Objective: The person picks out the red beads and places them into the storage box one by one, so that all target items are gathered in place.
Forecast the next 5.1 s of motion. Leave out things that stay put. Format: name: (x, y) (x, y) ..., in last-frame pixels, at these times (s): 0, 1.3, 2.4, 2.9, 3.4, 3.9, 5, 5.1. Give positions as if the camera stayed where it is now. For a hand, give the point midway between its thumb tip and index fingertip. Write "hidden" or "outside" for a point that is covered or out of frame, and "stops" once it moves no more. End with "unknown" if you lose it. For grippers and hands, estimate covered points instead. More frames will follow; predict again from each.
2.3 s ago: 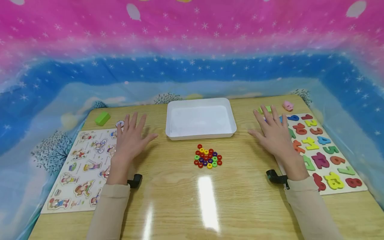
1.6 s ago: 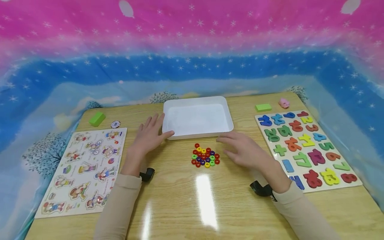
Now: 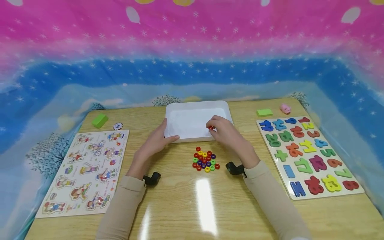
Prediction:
red bead: (209, 153) (209, 153) (209, 150) (211, 138) (214, 124) stops
right hand: (208, 129) (210, 137) (208, 151) (208, 140) (212, 125) (213, 124) (209, 157) (209, 158)

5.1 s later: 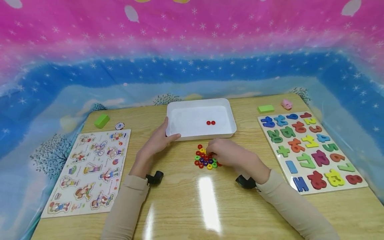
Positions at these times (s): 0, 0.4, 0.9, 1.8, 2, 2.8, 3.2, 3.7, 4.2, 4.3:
red bead: (210, 155) (209, 156) (213, 141) (209, 123) stops
red bead: (200, 147) (200, 147) (200, 147) (200, 147) (200, 147) (199, 147) (199, 147) (199, 147) (202, 138) (205, 131)
right hand: (211, 156) (210, 157) (211, 144) (209, 126) (209, 126) (199, 145) (200, 149) (201, 149) (203, 141) (205, 135)

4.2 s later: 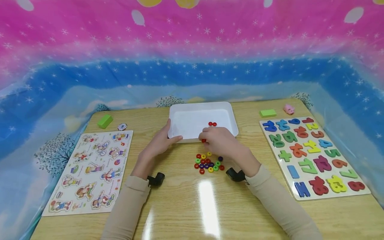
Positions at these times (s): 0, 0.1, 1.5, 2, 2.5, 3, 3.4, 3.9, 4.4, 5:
red bead: (204, 141) (207, 133) (214, 126) stops
red bead: (199, 156) (199, 156) (199, 156) (199, 156) (199, 156) (197, 155) (199, 147) (216, 129) (218, 128) (215, 126)
right hand: (205, 143) (207, 137) (214, 127) (206, 146) (198, 155) (197, 156) (199, 149) (215, 132) (218, 131) (213, 127)

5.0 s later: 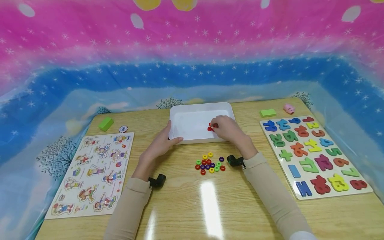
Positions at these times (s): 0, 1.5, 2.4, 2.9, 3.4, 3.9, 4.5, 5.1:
red bead: (209, 161) (208, 161) (209, 136) (213, 128) (210, 127) stops
right hand: (213, 127) (209, 163) (208, 140) (211, 131) (210, 131) (205, 131) (202, 153) (202, 164)

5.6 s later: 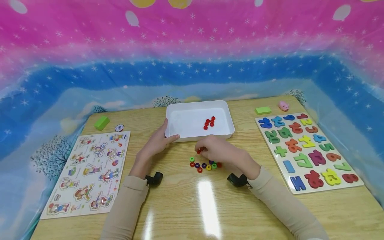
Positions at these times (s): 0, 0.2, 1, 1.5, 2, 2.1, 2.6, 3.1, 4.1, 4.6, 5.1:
red bead: (200, 151) (204, 140) (212, 125) (211, 128) stops
red bead: (220, 165) (220, 165) (220, 165) (220, 165) (220, 165) (220, 165) (220, 165) (219, 163) (212, 128) (202, 126) (200, 128)
right hand: (199, 153) (203, 142) (211, 126) (211, 126) (211, 133) (212, 135) (218, 159) (219, 166) (210, 133) (201, 130) (201, 128)

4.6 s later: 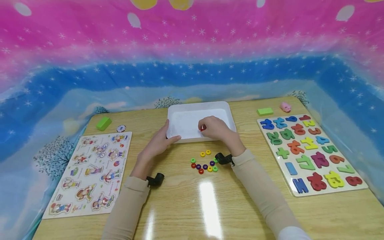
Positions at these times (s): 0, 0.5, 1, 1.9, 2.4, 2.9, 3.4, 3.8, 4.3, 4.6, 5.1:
red bead: (201, 171) (201, 171) (201, 171) (201, 171) (200, 170) (200, 168) (200, 144) (203, 126) stops
right hand: (203, 131) (202, 129) (204, 131) (200, 170) (201, 171) (200, 169) (200, 148) (203, 128) (204, 125) (205, 125) (207, 128)

